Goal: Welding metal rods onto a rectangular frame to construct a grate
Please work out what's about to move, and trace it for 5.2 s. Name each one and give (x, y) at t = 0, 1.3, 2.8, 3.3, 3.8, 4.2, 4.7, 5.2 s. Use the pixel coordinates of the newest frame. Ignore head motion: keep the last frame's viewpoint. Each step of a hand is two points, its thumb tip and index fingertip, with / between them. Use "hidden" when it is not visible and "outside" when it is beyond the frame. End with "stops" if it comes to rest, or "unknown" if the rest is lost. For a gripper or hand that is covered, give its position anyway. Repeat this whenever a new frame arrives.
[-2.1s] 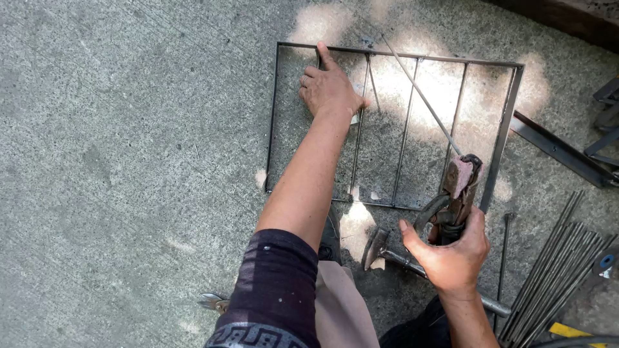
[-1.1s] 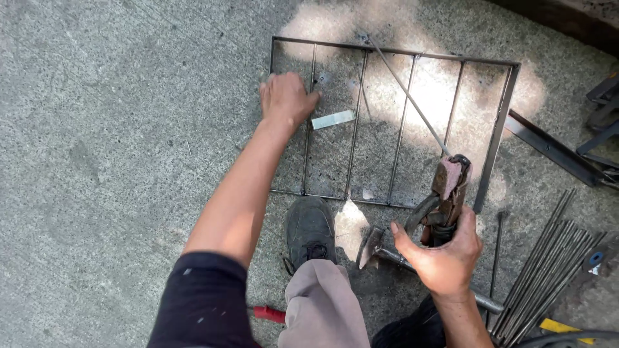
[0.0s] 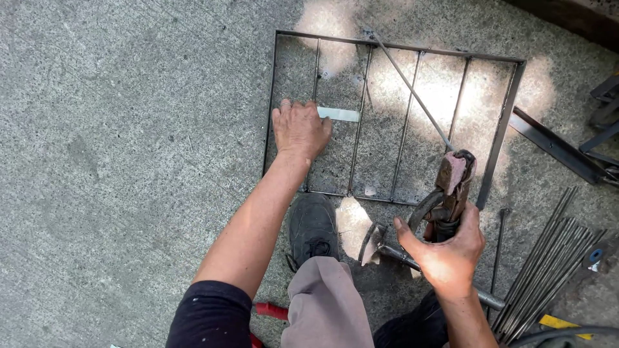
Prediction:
welding electrode holder with electrode: (451, 195) (430, 204) (548, 206) (540, 225) (550, 212) stops
hammer with steel pipe handle: (411, 263) (411, 263) (411, 263) (411, 263) (425, 276) (351, 141) (310, 100) (308, 101)
left hand: (323, 119)/(309, 117) (313, 88)/(311, 94) (287, 75)/(288, 86) (290, 77)/(284, 75) (308, 82)/(297, 74) (313, 90)/(274, 65) (304, 87)/(284, 62) (299, 91)/(280, 61)
right hand: (401, 223)/(443, 207) (386, 229)/(424, 211) (572, 208)/(562, 209) (556, 217)/(567, 227) (415, 282)/(414, 267) (339, 153)/(345, 133) (303, 86)/(305, 90) (300, 83)/(302, 88)

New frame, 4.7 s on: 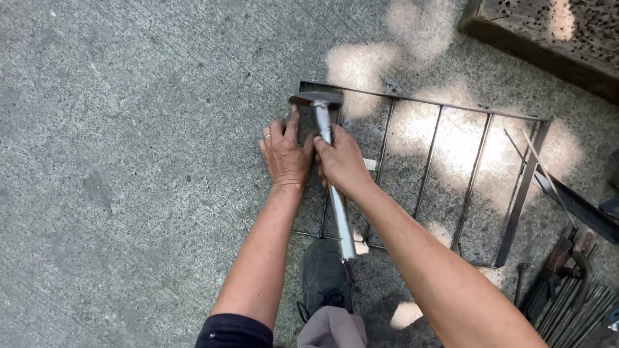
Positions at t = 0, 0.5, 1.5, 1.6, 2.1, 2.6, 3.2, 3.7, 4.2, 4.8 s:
welding electrode holder with electrode: (556, 266) (556, 266) (556, 266) (556, 266) (573, 269) (555, 263) (558, 269) (588, 287) (483, 250) (430, 232)
hammer with steel pipe handle: (329, 159) (326, 158) (423, 319) stops
left hand: (315, 134)/(298, 111) (310, 135)/(294, 109) (385, 174)/(330, 152) (373, 169)/(328, 148) (378, 172)/(335, 145) (387, 170)/(341, 144) (394, 169)/(321, 134) (391, 168)/(314, 135) stops
right hand: (319, 140)/(319, 142) (315, 136)/(316, 138) (494, 287)/(512, 277) (552, 280)/(591, 278) (566, 285)/(573, 278) (571, 271)/(562, 267) (565, 282)/(563, 274) (613, 298)/(586, 259) (440, 285)/(480, 263) (396, 262)/(445, 241)

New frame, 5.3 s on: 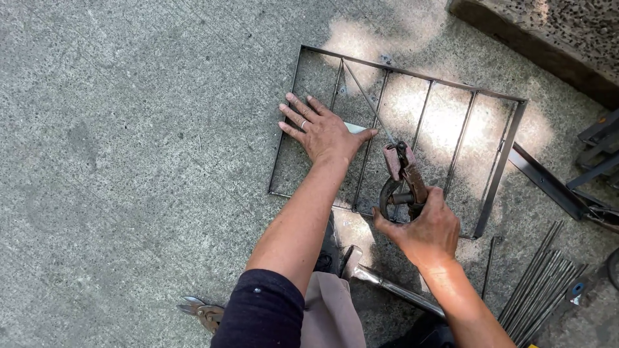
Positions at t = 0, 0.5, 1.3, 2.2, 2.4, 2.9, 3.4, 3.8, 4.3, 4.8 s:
welding electrode holder with electrode: (406, 180) (404, 179) (402, 180) outside outside (582, 343) outside outside stops
hammer with steel pipe handle: (393, 288) (393, 288) (393, 288) (393, 288) (393, 288) (393, 288) (393, 288) (394, 293) (464, 275) (445, 267)
small pale metal spacer strip: (354, 128) (354, 128) (354, 128) (381, 202) (388, 277) (360, 290) stops
right hand: (372, 207)/(419, 192) (371, 210)/(418, 194) (372, 207)/(414, 194) (550, 308)/(607, 281) (577, 297)/outside outside outside (407, 305)/(411, 280) (460, 281)/(462, 288) (448, 277)/(452, 288)

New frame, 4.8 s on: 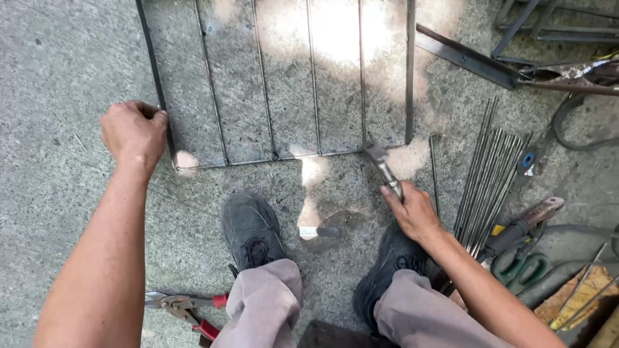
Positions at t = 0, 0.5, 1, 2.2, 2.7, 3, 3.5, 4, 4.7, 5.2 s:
rectangular steel grate frame: (287, 68) (285, 73) (281, 88) (270, 78) (271, 77) (268, 71) (277, 71) (276, 72) (272, 67) outside
hammer with steel pipe handle: (392, 182) (362, 182) (321, 179) (260, 188) (208, 40) (218, 42) (271, 26) (342, 29) (426, 103) (409, 183)
thin steel rod: (211, 77) (212, 91) (212, 103) (195, 90) (192, 90) (190, 85) (199, 83) (195, 80) (186, 77) outside
left hand: (157, 121)/(155, 117) (158, 118)/(158, 114) (156, 128)/(157, 123) (151, 128)/(147, 129) (144, 126)/(143, 128) (145, 125)/(144, 128) (152, 124)/(149, 125) (151, 121)/(146, 122) (133, 115)/(130, 117) unknown
right hand: (388, 192)/(396, 201) (360, 194)/(371, 202) (309, 191)/(324, 192) (248, 201)/(267, 196) (194, 57)/(219, 59) (208, 54)/(231, 63) (258, 39)/(277, 54) (324, 27)/(338, 52) (412, 98)/(411, 122) (411, 200)/(415, 207)

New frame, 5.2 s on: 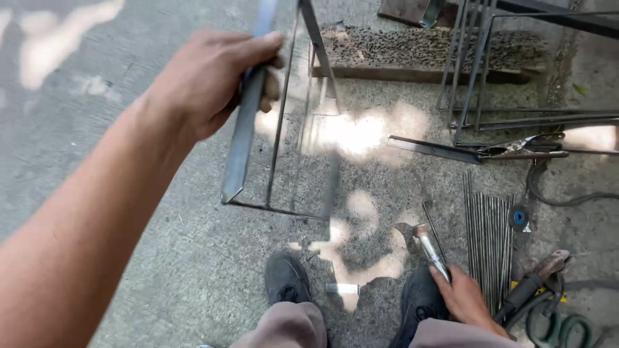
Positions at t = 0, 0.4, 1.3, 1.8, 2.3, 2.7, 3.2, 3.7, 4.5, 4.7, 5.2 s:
rectangular steel grate frame: (290, 111) (228, 143) (193, 143) (194, 146) (228, 170) (244, 132) (240, 146) (297, 156) (308, 169) stops
welding electrode holder with electrode: (534, 285) (534, 285) (534, 285) (534, 285) (534, 285) (534, 285) (534, 285) (534, 285) (534, 285) (534, 285) (557, 285)
hammer with steel pipe handle: (435, 261) (409, 258) (413, 232) (413, 226) (413, 220) (415, 240) (388, 260) (375, 285) (379, 295) (411, 277) (437, 276)
thin steel rod: (281, 106) (236, 152) (199, 145) (204, 141) (245, 193) (270, 173) (219, 105) (245, 140) (260, 155) stops
left hand: (271, 38)/(285, 67) (250, 206)/(231, 207) (172, 211)/(170, 217) (176, 208)/(177, 213) (237, 239)/(245, 238) (281, 207)/(266, 208) (277, 192)/(265, 147) (363, 165)/(331, 154) (333, 158)/(310, 166) (278, 161)/(256, 165) (237, 219)/(222, 224)
right hand: (435, 272)/(445, 282) (409, 272)/(419, 278) (411, 246)/(420, 253) unknown

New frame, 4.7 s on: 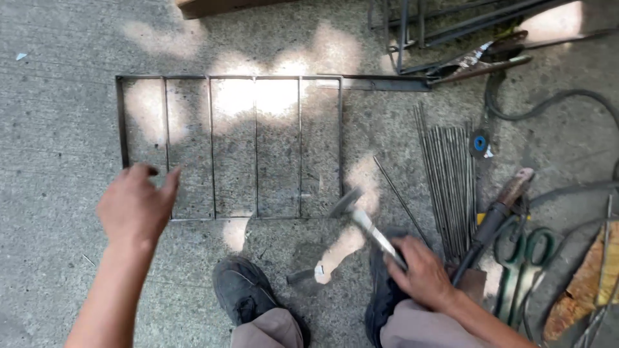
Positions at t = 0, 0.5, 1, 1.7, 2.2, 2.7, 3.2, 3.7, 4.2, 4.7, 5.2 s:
welding electrode holder with electrode: (503, 208) (526, 203) (419, 192) (127, 172) (99, 197) (93, 201) (91, 202) (88, 205) (87, 206) (85, 208) (92, 205)
hammer with steel pipe handle: (377, 237) (403, 227) stops
left hand: (176, 168)/(150, 181) (167, 242)/(152, 253) (334, 255)/(323, 204) (196, 198)/(231, 208) (198, 207)/(222, 204) (186, 207)/(207, 193) stops
right hand: (389, 259)/(393, 241) (490, 209)/(525, 218) (477, 234)/(463, 202) (238, 198)/(250, 139) (233, 211)/(241, 153) (228, 209)/(235, 151) (226, 209)/(231, 149) (223, 212)/(232, 154) (221, 214)/(229, 156) (222, 212)/(230, 161) (225, 211)/(233, 153)

